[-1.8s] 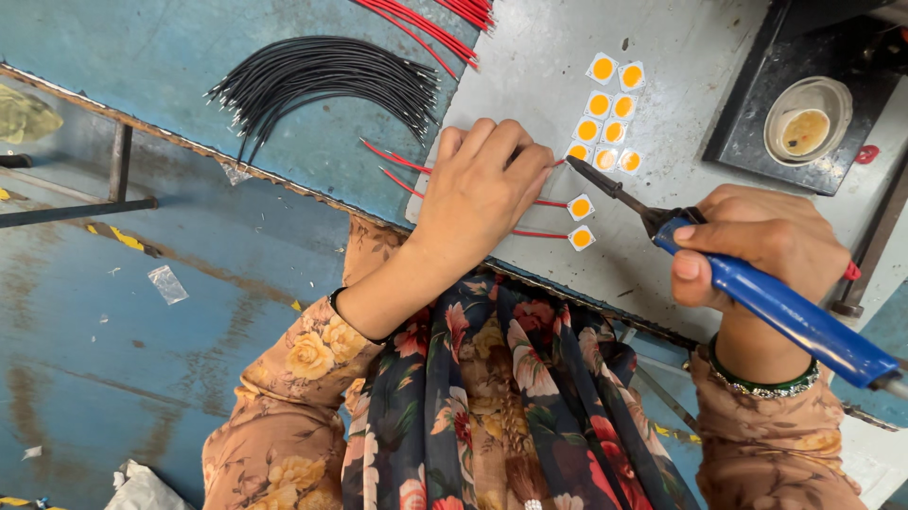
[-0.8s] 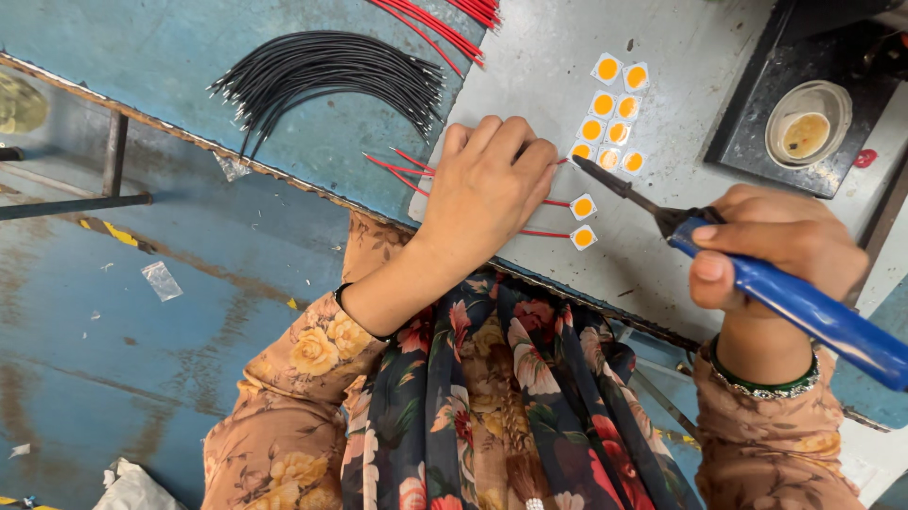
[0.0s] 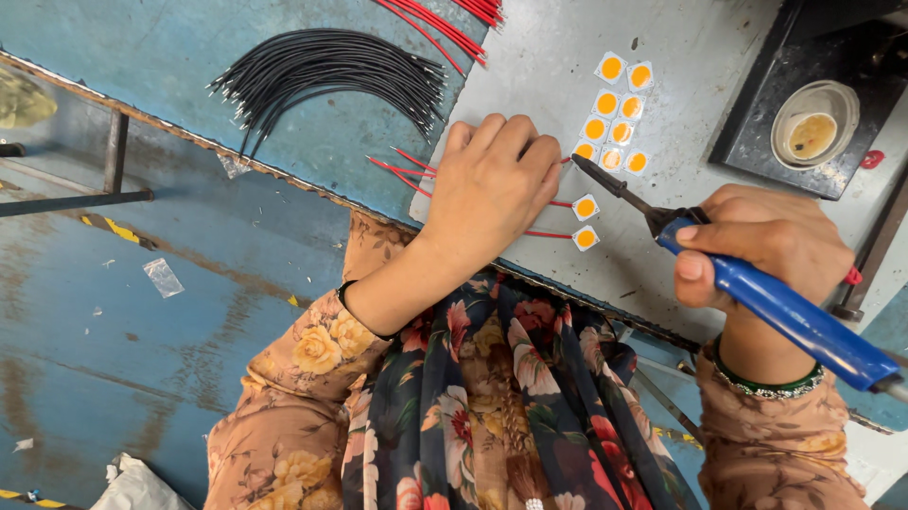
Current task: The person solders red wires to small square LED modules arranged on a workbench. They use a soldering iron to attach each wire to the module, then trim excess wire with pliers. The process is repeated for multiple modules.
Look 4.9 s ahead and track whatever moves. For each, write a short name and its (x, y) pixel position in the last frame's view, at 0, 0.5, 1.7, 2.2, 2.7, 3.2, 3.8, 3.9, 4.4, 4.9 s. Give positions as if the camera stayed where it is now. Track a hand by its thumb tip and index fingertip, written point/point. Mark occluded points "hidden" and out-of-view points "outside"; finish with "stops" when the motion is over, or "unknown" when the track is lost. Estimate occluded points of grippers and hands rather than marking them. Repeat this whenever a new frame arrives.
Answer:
blue-handled soldering iron: (738, 279) (759, 275) (755, 262) (748, 263) (759, 265) (751, 265) (758, 269) (760, 269) (746, 266) (695, 292)
right hand: (668, 244)/(700, 230) (700, 246)/(718, 230) (703, 235)/(732, 211) (684, 226)/(712, 214) (712, 240)/(731, 216) (690, 239)/(720, 219) (694, 242)/(712, 229) (698, 241)/(714, 230) (686, 236)/(713, 227) (647, 271)/(674, 255)

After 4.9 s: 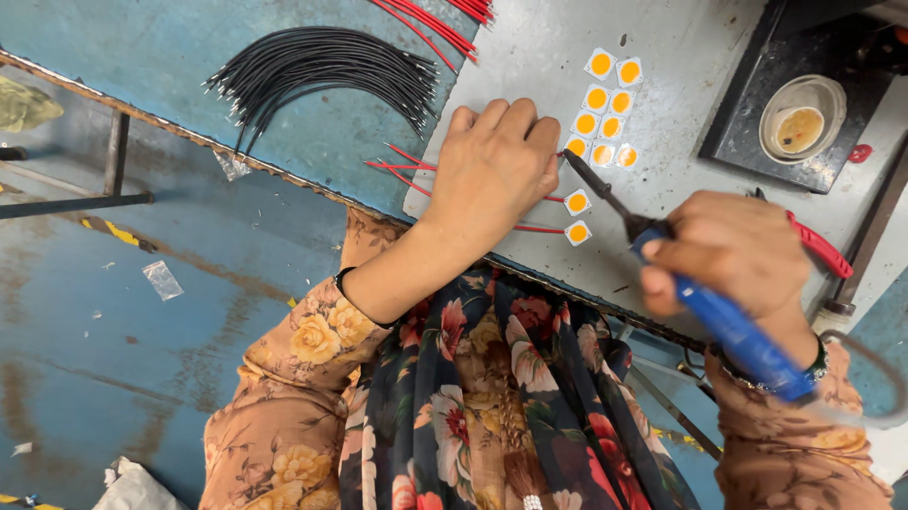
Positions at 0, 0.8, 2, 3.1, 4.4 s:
blue-handled soldering iron: (687, 286) (768, 264) (746, 293) (785, 299) hidden
red wire: (427, 167) (429, 167) (419, 187) (422, 184) (413, 189)
square yellow LED module: (576, 147) (576, 147) (576, 147) (587, 158) (587, 185)
left hand: (548, 157)/(539, 145) (552, 155)/(541, 143) (555, 175)/(551, 165) (556, 174)/(551, 163) (450, 16)/(442, 11)
right hand: (638, 265)/(666, 249) (751, 251)/(780, 213) (752, 293)/(765, 261) (844, 314)/(825, 277) outside/(885, 296)

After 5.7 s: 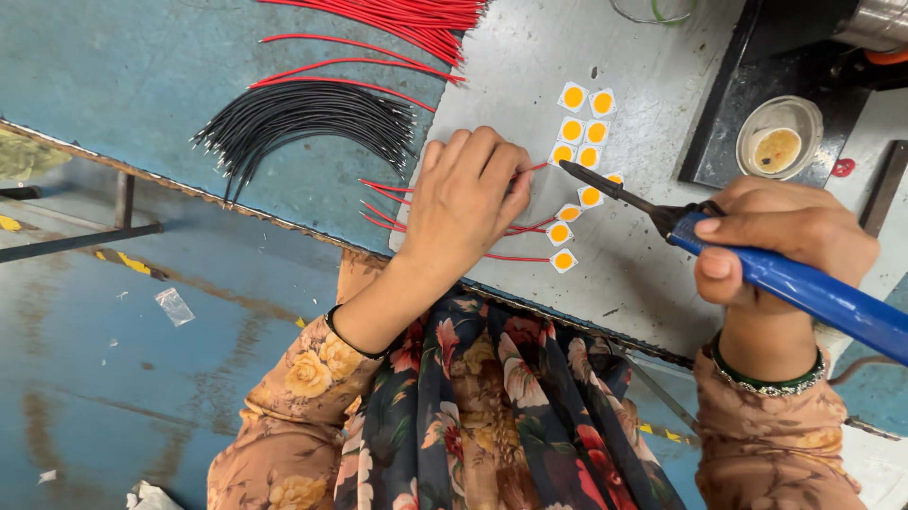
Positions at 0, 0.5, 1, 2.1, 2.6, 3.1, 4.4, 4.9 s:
blue-handled soldering iron: (745, 264) (723, 265) (668, 291) (692, 277) (723, 271) (715, 267) (704, 269) (776, 241)
right hand: (705, 245)/(722, 225) (672, 231)/(694, 228) (604, 271)/(641, 255) (626, 250)/(656, 239) (673, 245)/(703, 229) (651, 241)/(686, 227) (638, 240)/(669, 227) (789, 244)/(793, 220)

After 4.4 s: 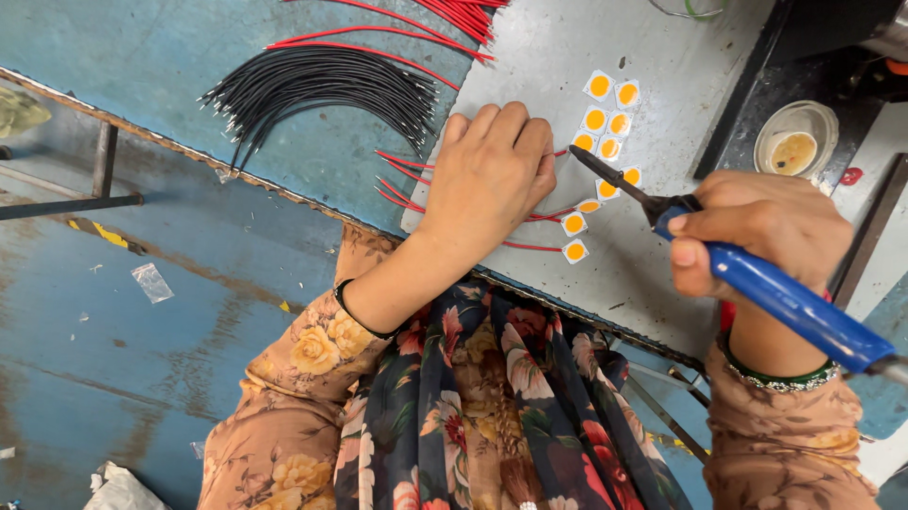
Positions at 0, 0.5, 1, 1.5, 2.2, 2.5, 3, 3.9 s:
blue-handled soldering iron: (726, 264) (791, 242) (776, 252) (880, 257) (745, 272) (736, 267) (736, 254) outside
red wire: (558, 153) (556, 153) (556, 152) (582, 176) (552, 158) (553, 158) (552, 157) (594, 166)
square yellow LED module: (583, 143) (583, 143) (583, 143) (616, 176) (575, 146) stops
left hand: (542, 152)/(534, 153) (543, 153)/(534, 151) (549, 158)/(539, 152) (567, 182)/(562, 169) (541, 167)/(539, 156) (544, 165)/(540, 157) (541, 164)/(537, 153) (581, 172)/(587, 158)
right hand: (663, 232)/(691, 222) (806, 244)/(807, 222) (781, 250)/(802, 220) outside/(863, 285) (702, 249)/(721, 235) (687, 241)/(712, 224) (688, 243)/(709, 226) outside

